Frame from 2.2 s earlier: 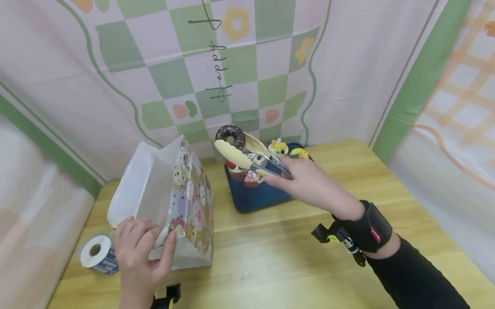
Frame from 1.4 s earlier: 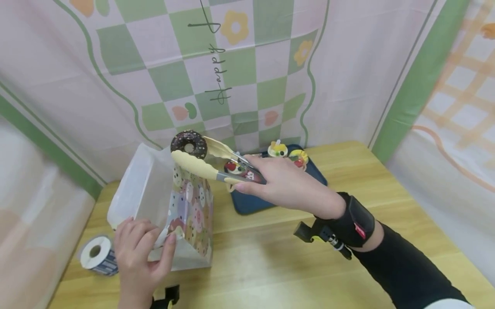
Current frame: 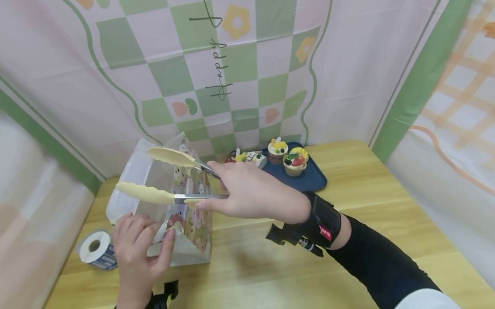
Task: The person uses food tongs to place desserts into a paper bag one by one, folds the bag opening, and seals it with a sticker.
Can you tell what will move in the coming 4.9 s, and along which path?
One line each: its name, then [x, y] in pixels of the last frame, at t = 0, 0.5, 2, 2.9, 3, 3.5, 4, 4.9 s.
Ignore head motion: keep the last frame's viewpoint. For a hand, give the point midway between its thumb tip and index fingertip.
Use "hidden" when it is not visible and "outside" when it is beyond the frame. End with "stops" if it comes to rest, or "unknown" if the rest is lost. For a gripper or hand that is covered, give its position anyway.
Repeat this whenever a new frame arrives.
yellow-tipped metal food tongs: [179, 180] [220, 168] [259, 175] [261, 178] [261, 180] [263, 185] stops
right hand: [212, 188] [244, 175] [281, 188] [283, 189] [282, 191] [284, 193] stops

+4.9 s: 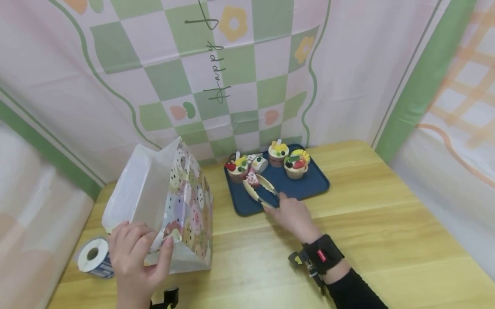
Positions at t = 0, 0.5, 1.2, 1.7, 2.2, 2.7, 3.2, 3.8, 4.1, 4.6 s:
yellow-tipped metal food tongs: [265, 192] [268, 189] [269, 184] [270, 181] [271, 177] [262, 169] [254, 160] [241, 158] [224, 161] [193, 173]
pink cake slice: [253, 179] [256, 176] [256, 167] [255, 163] [255, 159] [243, 149] [230, 142] [213, 140] [193, 144] [156, 156]
right hand: [284, 200] [287, 196] [288, 192] [290, 190] [292, 187] [283, 179] [277, 171] [266, 171] [253, 175] [225, 185]

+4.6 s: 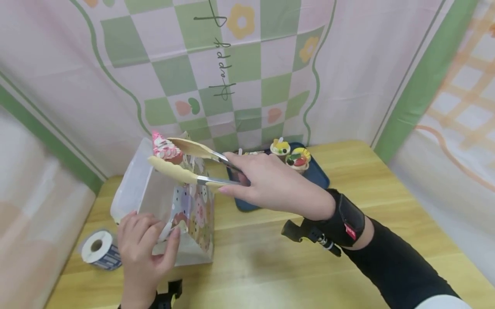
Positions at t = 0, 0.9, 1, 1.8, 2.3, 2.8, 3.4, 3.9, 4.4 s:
yellow-tipped metal food tongs: [201, 167] [197, 167] [216, 163] [270, 168] [288, 166] [301, 167] [306, 171] stops
right hand: [232, 179] [230, 180] [245, 177] [291, 178] [306, 176] [318, 174] [323, 178] [325, 179] [322, 182]

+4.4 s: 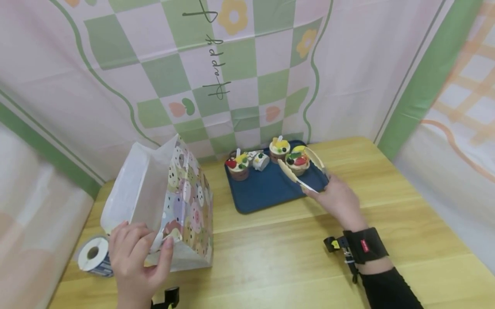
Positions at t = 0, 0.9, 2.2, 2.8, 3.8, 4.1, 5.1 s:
yellow-tipped metal food tongs: [307, 173] [308, 175] [305, 170] [300, 163] [281, 157] [273, 157] [244, 154]
fruit tart with green leaf: [298, 163] [298, 163] [295, 158] [286, 150] [261, 143] [254, 142] [218, 140]
right hand: [324, 182] [328, 188] [325, 180] [320, 176] [304, 170] [299, 169] [273, 166]

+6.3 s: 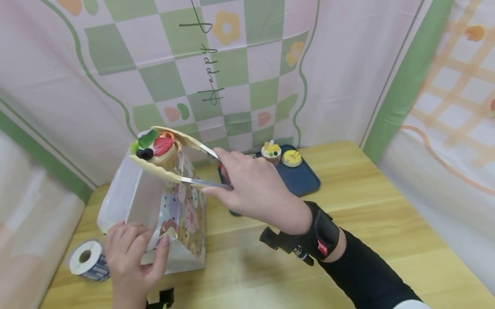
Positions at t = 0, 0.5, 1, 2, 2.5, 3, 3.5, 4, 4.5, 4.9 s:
yellow-tipped metal food tongs: [186, 164] [172, 170] [164, 179] [217, 173] [235, 172] [238, 173] stops
fruit tart with green leaf: [157, 149] [143, 160] [134, 171] hidden hidden hidden hidden hidden hidden hidden
right hand: [220, 173] [207, 181] [197, 188] [243, 178] [260, 179] [260, 182] [260, 187] [261, 182] stops

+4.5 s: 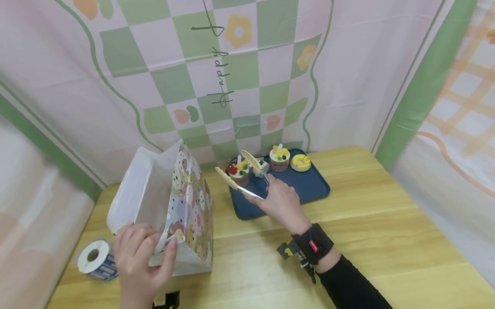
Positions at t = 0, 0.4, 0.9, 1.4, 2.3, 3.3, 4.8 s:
yellow-tipped metal food tongs: [247, 179] [248, 179] [248, 181] [249, 182] [251, 181] [253, 175] [236, 163]
cupcake with strawberry and pretzel: [238, 173] [238, 173] [238, 173] [238, 173] [235, 168] [233, 159] [171, 151]
right hand: [268, 185] [268, 186] [268, 186] [268, 187] [269, 187] [270, 187] [262, 174]

